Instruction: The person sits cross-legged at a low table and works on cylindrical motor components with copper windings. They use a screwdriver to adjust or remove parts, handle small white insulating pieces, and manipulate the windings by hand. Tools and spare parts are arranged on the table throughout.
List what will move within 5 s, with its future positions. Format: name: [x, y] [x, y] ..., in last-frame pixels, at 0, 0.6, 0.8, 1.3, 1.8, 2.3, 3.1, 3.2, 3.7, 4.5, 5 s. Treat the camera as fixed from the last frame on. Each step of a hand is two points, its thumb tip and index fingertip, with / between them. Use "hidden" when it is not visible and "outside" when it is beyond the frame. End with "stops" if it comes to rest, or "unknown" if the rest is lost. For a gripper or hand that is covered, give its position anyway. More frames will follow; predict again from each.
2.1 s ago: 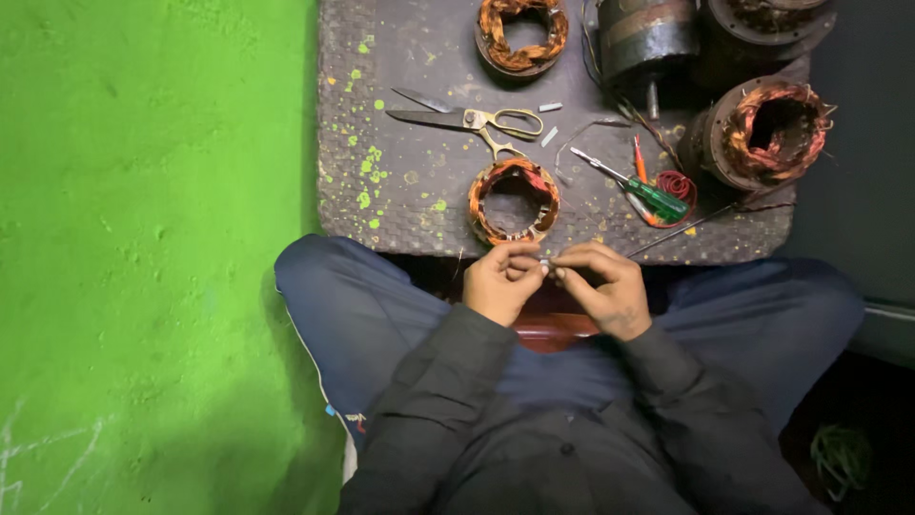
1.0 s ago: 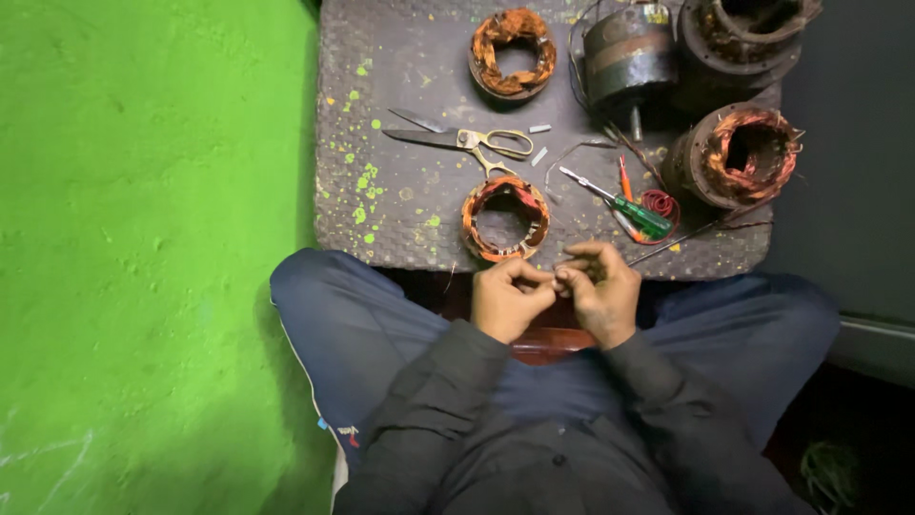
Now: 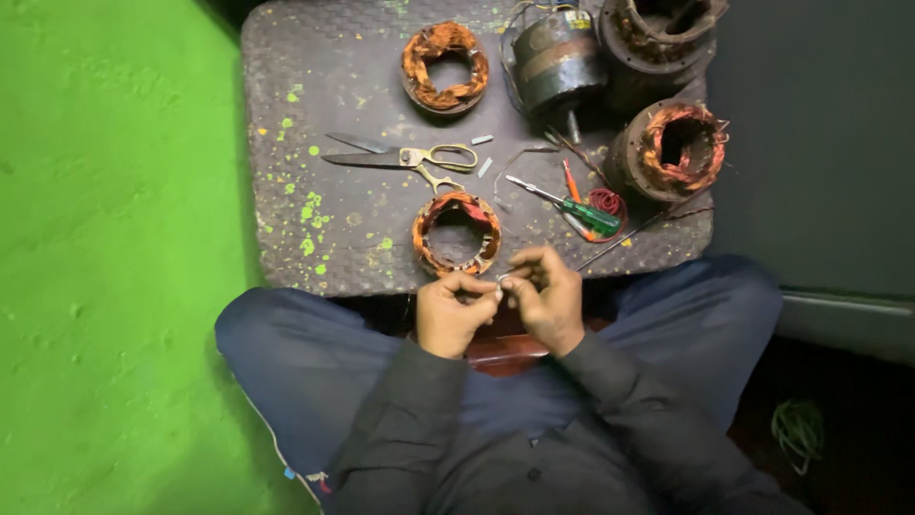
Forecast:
copper-wound stator with white slot insulation: [456, 235] [456, 235] [456, 235] [456, 235] [456, 235] [456, 235] [456, 235] [456, 235] [436, 241] [409, 246] [407, 246]
flanged stator with reddish copper windings: [671, 150] [671, 150] [671, 150] [671, 150] [672, 132] [337, 84] [325, 91] [330, 94] [295, 118] stops
small white insulating piece: [500, 285] [494, 282] [489, 279] [488, 273] [488, 267] [487, 262] [482, 255] [502, 249] [467, 288] [473, 297] [477, 285]
left hand: [494, 297]/[492, 290] [485, 288]/[482, 282] [481, 281]/[477, 273] [646, 221]/[684, 166] [650, 163]/[654, 156] [330, 150]/[335, 112] [331, 156]/[321, 104] [335, 164]/[315, 108] [432, 254]/[386, 226] [398, 252]/[369, 222] [408, 254]/[375, 217]
right hand: [509, 276]/[513, 261] [511, 285]/[511, 270] [510, 281]/[503, 271] [513, 264]/[503, 246] [507, 262]/[514, 232] [500, 273]/[496, 258] [500, 265]/[494, 252] [511, 257]/[507, 241] [488, 295]/[480, 285] [489, 308]/[485, 297] [489, 292]/[487, 280]

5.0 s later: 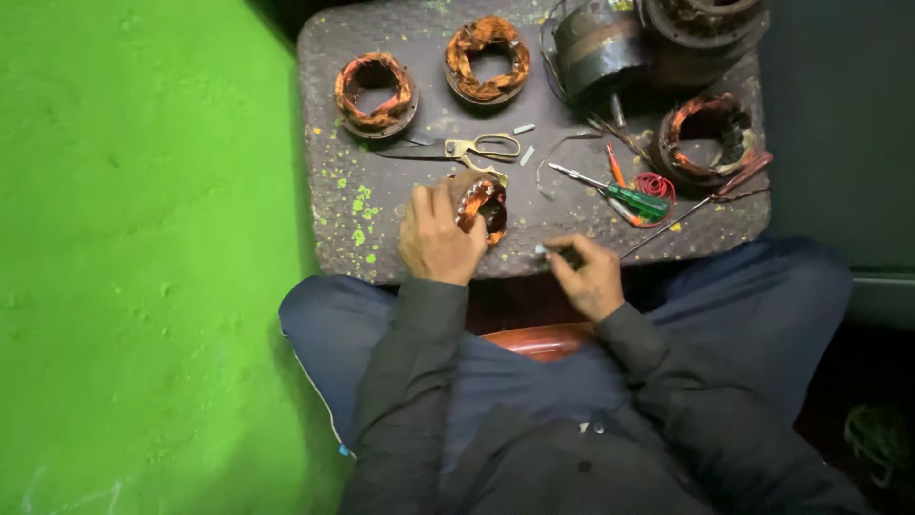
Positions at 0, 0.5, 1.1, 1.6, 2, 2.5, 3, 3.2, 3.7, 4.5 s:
copper-wound stator with white slot insulation: [475, 209] [480, 211] [457, 209] [455, 215] [460, 215] [458, 215] [460, 211] [456, 216] stops
small white insulating piece: [540, 250] [556, 197] stops
left hand: [477, 215]/[447, 178] [458, 204]/[444, 179] [459, 230]/[441, 203] [479, 265]/[459, 240] [479, 265]/[455, 219] [478, 264]/[455, 223] [482, 264]/[460, 217] [478, 269]/[455, 223] [473, 270]/[449, 222] [476, 269]/[439, 219]
right hand: [553, 256]/[550, 245] [560, 201]/[558, 192] [500, 224]/[494, 199] [489, 217]/[494, 205] [509, 220]/[506, 211] [488, 219]/[493, 201] [490, 226]/[484, 207] [491, 227]/[489, 213] [505, 225]/[494, 215] [492, 227]/[490, 221]

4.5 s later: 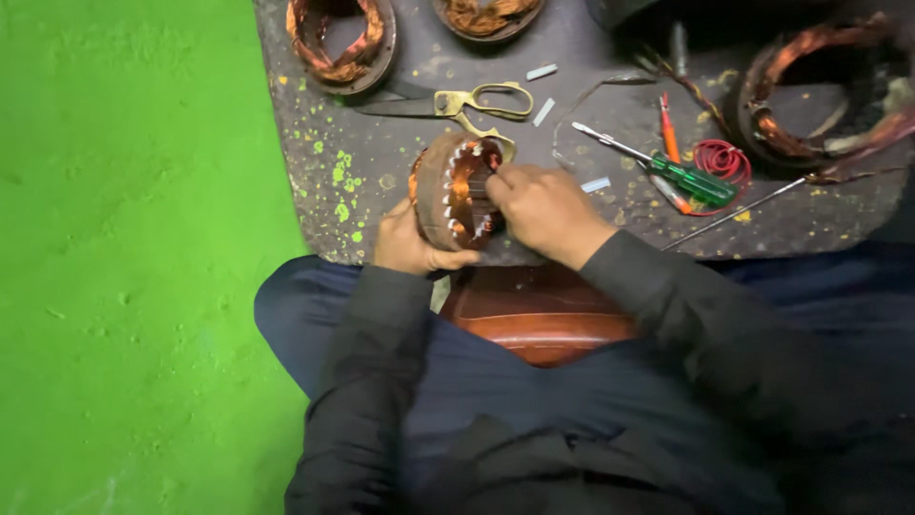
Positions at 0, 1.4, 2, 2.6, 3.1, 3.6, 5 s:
copper-wound stator with white slot insulation: [456, 190] [471, 195] [478, 199] [475, 189] stops
small white insulating piece: [595, 185] [595, 185] [595, 185] [586, 204] [580, 191] [517, 221] hidden
left hand: [482, 256]/[442, 187] [481, 268]/[438, 206] [478, 269]/[446, 198] [481, 257]/[442, 194] [480, 259]/[442, 198] [485, 261]/[442, 200] [482, 194]/[438, 140]
right hand: [507, 202]/[504, 195] [505, 201]/[500, 184] [503, 210]/[508, 173] [599, 203]/[601, 187] [586, 198]/[589, 184] [528, 224]/[523, 208] [505, 222]/[502, 200]

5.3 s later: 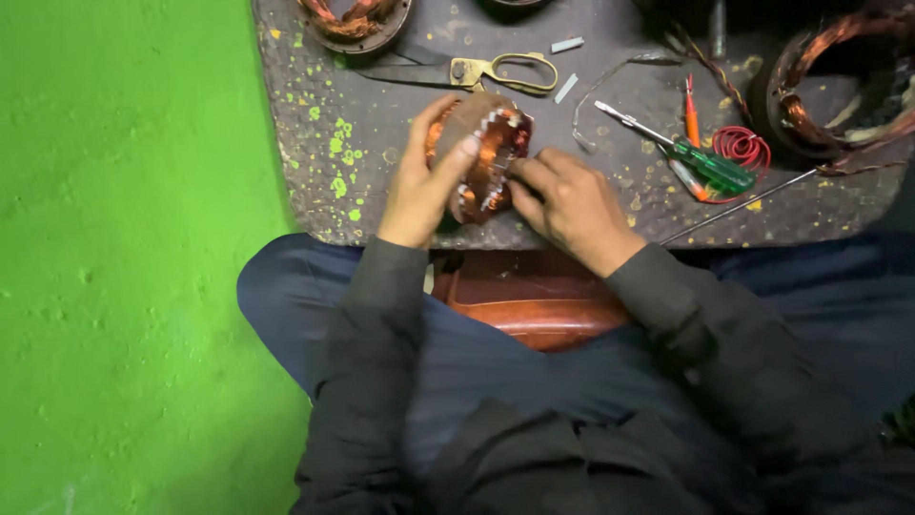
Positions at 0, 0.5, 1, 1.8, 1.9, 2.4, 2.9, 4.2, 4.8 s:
left hand: [473, 141]/[454, 92] [498, 141]/[471, 110] [495, 136]/[471, 108] [486, 140]/[466, 109] [486, 146]/[466, 113] [483, 144]/[468, 110] [485, 146]/[471, 114] [471, 152]/[430, 76] [469, 133]/[468, 85]
right hand: [515, 189]/[517, 168] [520, 187]/[534, 175] [520, 187]/[523, 173] [520, 191]/[521, 179] [519, 193]/[519, 182] [518, 192]/[519, 176] [512, 195]/[517, 178] [515, 199]/[519, 180] [502, 185]/[505, 172]

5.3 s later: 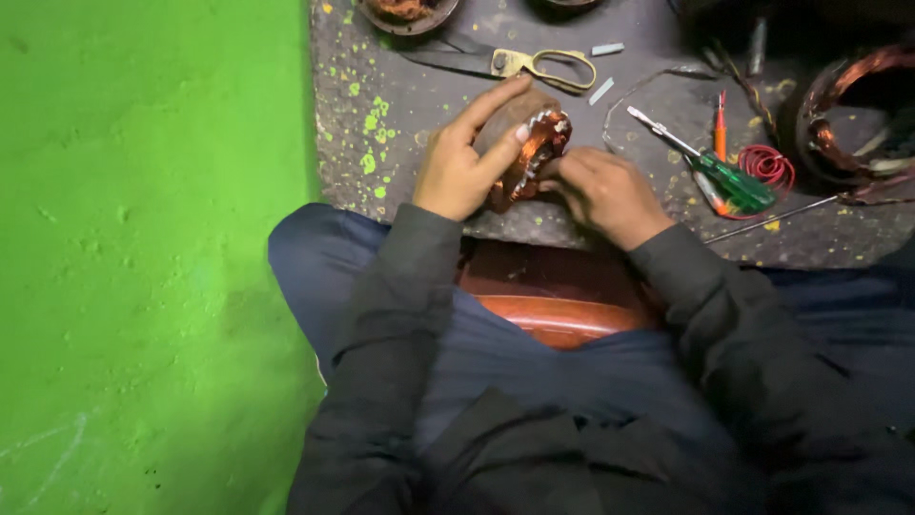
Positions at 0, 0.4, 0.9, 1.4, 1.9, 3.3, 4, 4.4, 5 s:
copper-wound stator with white slot insulation: [520, 149] [514, 144] [529, 154] [621, 179] [701, 340] [728, 272] [737, 330] [743, 298] [640, 333]
left hand: [523, 129]/[523, 75] [509, 120]/[512, 72] [536, 129]/[506, 64] [567, 201]/[524, 160] [705, 302]/[702, 229] [734, 259]/[697, 185] [725, 278]/[738, 218] [610, 282]/[639, 187] [554, 385]/[607, 226]
right hand: [548, 185]/[551, 170] [570, 207]/[530, 174] [554, 189]/[549, 158] [738, 136]/[675, 139] [682, 448]/[715, 419] [761, 322]/[766, 319] [698, 410]/[750, 403] [729, 362]/[776, 361] [660, 291]/[687, 236]

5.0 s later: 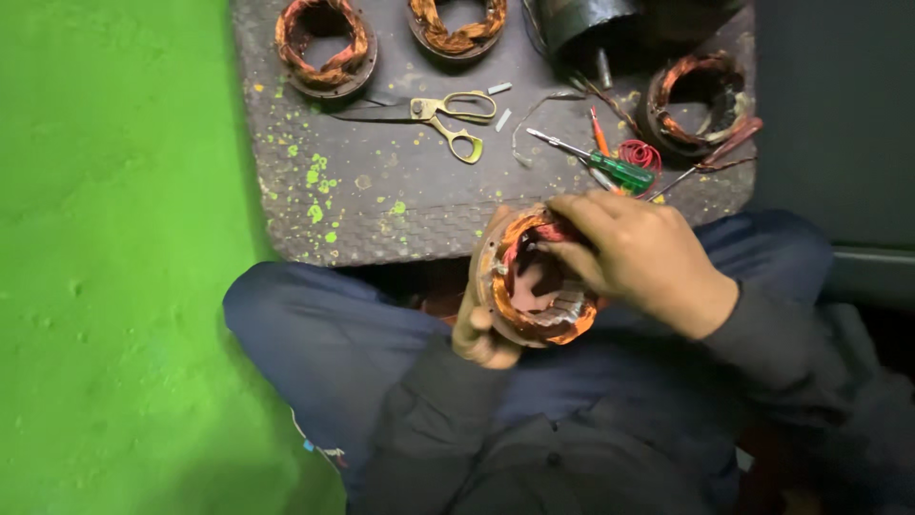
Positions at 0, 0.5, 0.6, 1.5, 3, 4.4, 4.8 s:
copper-wound stator with white slot insulation: [540, 278] [530, 268] [534, 263] [514, 271] [493, 207] [500, 193] [501, 201]
left hand: [478, 319]/[502, 210] [508, 303]/[492, 207] [521, 297]/[494, 206] [456, 300]/[470, 215] [411, 213]/[462, 173] [493, 232]/[485, 196] [480, 241]/[483, 228]
right hand: [548, 244]/[552, 198] [559, 217]/[559, 196] [557, 207]/[557, 190] [539, 233]/[536, 203] [684, 299]/[749, 215] [570, 242]/[572, 228] [527, 349]/[531, 328]

